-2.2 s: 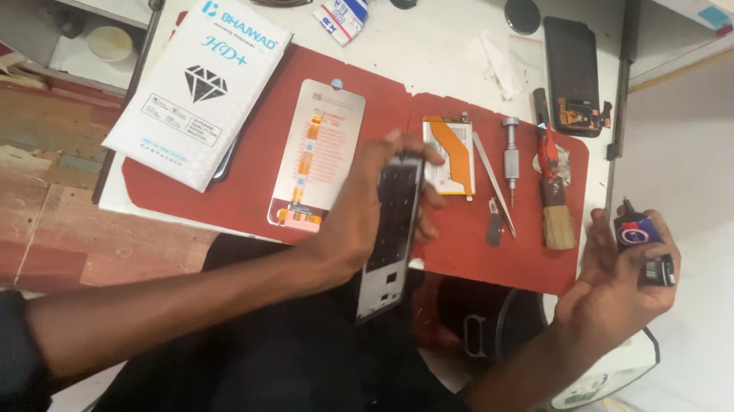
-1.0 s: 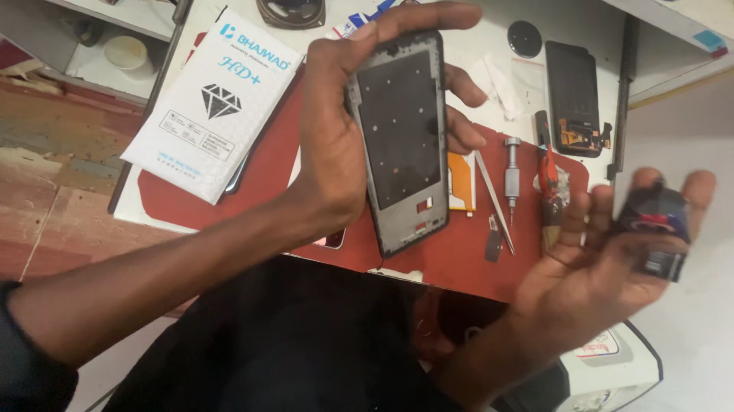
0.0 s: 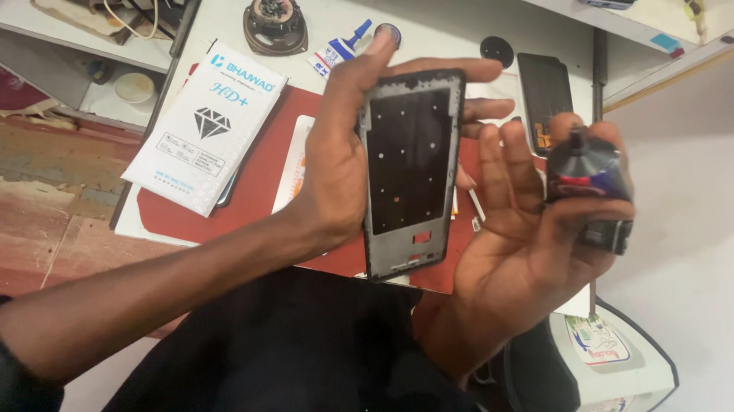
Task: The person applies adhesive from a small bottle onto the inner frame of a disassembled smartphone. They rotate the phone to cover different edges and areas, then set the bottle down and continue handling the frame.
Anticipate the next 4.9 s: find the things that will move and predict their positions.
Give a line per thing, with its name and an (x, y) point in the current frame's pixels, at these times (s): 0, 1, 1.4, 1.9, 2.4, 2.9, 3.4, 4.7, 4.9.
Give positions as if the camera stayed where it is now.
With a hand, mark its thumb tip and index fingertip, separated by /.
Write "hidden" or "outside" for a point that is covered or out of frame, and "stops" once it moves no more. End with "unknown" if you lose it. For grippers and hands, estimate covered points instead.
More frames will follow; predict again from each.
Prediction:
gray and black phone frame: (411, 174) (376, 176) (373, 204) (390, 217) (386, 219) (384, 220) stops
dark blue adhesive tube: (589, 185) (536, 178) (419, 161) (427, 173) (419, 178) (410, 178) (412, 180) (410, 181) (407, 184)
left hand: (365, 41)/(485, 71) (346, 86)/(437, 98) (345, 119)/(404, 126) (364, 133)/(404, 149) (361, 145)/(407, 145) (365, 157)/(391, 159) (365, 161)/(395, 152) (371, 168)/(386, 155) (357, 154)/(397, 152)
right hand: (597, 200)/(604, 144) (535, 192)/(537, 134) (413, 155)/(425, 132) (424, 167)/(425, 144) (413, 170)/(417, 147) (403, 167)/(408, 145) (406, 170)/(411, 145) (408, 174)/(405, 152) (403, 174)/(405, 150)

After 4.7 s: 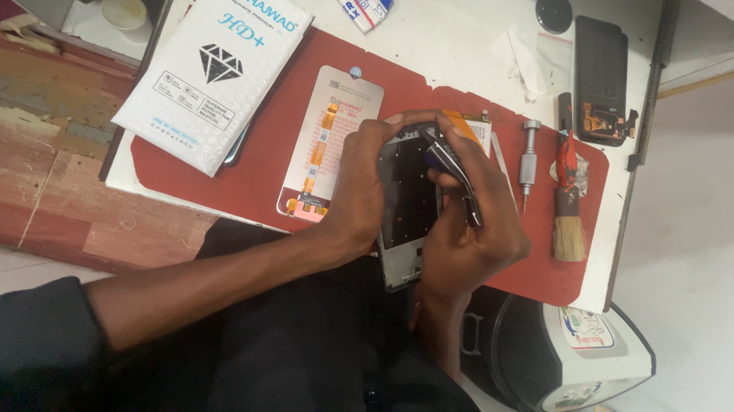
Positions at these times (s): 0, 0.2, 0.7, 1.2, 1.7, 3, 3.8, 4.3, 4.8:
left hand: (403, 146)/(421, 131) (390, 128)/(436, 130) (411, 154)/(419, 134) (392, 139)/(430, 132) (383, 125)/(445, 130) (384, 120)/(449, 128) (384, 121)/(451, 129) (385, 121)/(455, 124) (384, 122)/(455, 122)
right hand: (453, 161)/(454, 134) (446, 161)/(454, 132) (455, 162)/(460, 133) (448, 162)/(455, 133) (458, 166)/(459, 134) (465, 163)/(466, 132) (469, 168)/(472, 136) stops

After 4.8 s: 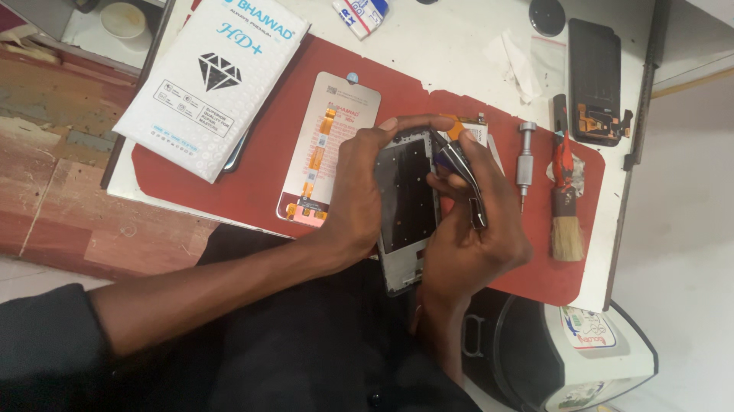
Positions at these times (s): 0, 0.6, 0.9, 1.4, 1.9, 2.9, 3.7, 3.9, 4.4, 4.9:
gray and black phone frame: (406, 211) (408, 211) (409, 212) (410, 212) (425, 195) (441, 179) stops
dark blue adhesive tube: (461, 173) (463, 172) (462, 173) (471, 174) (541, 231) (474, 194) (418, 193) stops
left hand: (379, 124)/(448, 123) (393, 133)/(446, 124) (389, 129)/(446, 125) (393, 131)/(443, 127) (377, 116)/(427, 96) (381, 105)/(478, 129) (383, 118)/(469, 141) stops
right hand: (466, 172)/(469, 137) (468, 167)/(472, 138) (466, 168)/(471, 136) (474, 173)/(481, 142) (557, 229)/(558, 189) (469, 185)/(482, 158) (424, 195)/(428, 155) (424, 196)/(425, 157) (425, 196)/(425, 155) (428, 194)/(430, 158)

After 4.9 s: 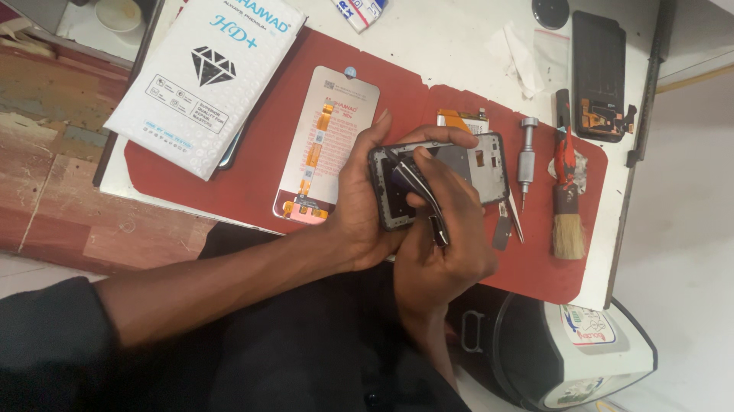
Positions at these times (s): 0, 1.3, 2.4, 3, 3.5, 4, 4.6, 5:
dark blue adhesive tube: (419, 191) (425, 191) (426, 191) (427, 192) (438, 188) stops
right hand: (426, 193)/(428, 156) (431, 191)/(432, 154) (433, 191)/(436, 156) (431, 192)/(437, 156) (436, 184)/(444, 157) stops

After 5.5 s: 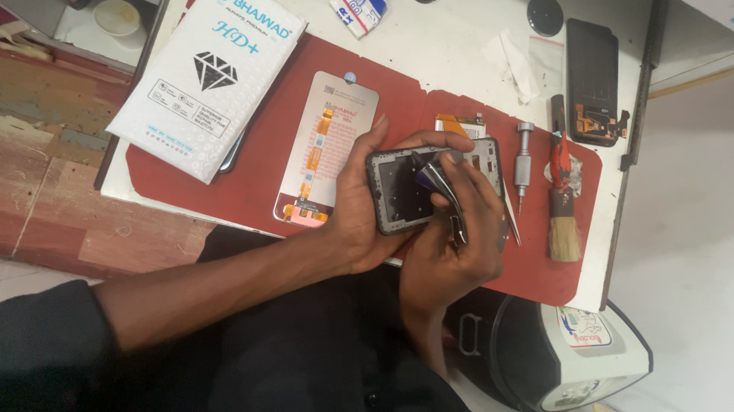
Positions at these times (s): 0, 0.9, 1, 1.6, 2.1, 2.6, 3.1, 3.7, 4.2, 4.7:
dark blue adhesive tube: (443, 191) (449, 191) (448, 192) (470, 192) (456, 189) (456, 190) (460, 188) stops
left hand: (378, 118)/(462, 144) (379, 120)/(463, 148) (380, 120)/(464, 148) (381, 115)/(474, 125) stops
right hand: (441, 185)/(453, 163) (449, 190)/(458, 162) (447, 189)/(457, 161) (466, 181)/(476, 159) (453, 183)/(463, 159) (454, 185)/(464, 160) (458, 184)/(468, 157) (459, 184)/(469, 158) (462, 187)/(474, 158) (465, 187)/(472, 158)

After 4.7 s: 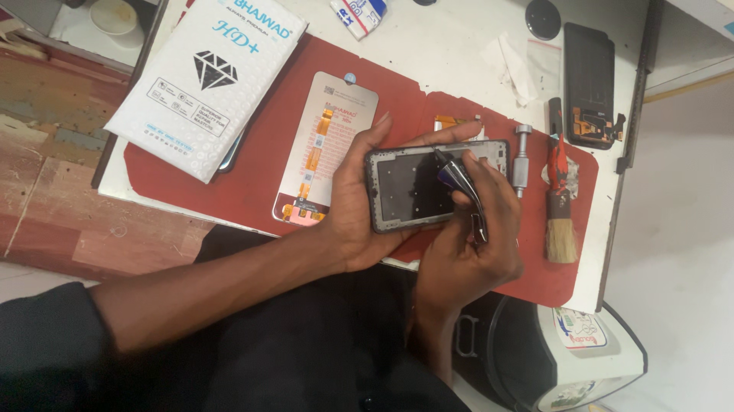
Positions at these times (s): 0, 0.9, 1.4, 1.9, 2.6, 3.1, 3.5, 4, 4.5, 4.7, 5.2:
gray and black phone frame: (436, 185) (438, 187) (437, 186) (437, 186) (467, 224) (519, 186) (536, 186) (543, 203) (522, 220) (515, 221) (508, 218)
dark blue adhesive tube: (463, 189) (472, 187) (469, 187) (475, 187) (562, 185) (606, 192) (632, 182) (639, 200) (615, 219) (610, 217) (600, 213)
left hand: (380, 115)/(473, 128) (378, 117)/(471, 126) (378, 118)/(469, 125) (377, 117)/(468, 126) (415, 130)/(497, 156) (280, 120)/(247, 35) (267, 106)/(236, 27) (200, 57)/outside outside outside outside
right hand: (465, 186)/(472, 157) (473, 190)/(483, 157) (471, 191)/(481, 156) (474, 186)/(486, 158) (583, 180)/(562, 149) (631, 193)/(608, 159) (658, 188)/(636, 158) (666, 200)/(647, 167) (632, 217)/(613, 189) (626, 214)/(611, 185) (615, 212)/(600, 187)

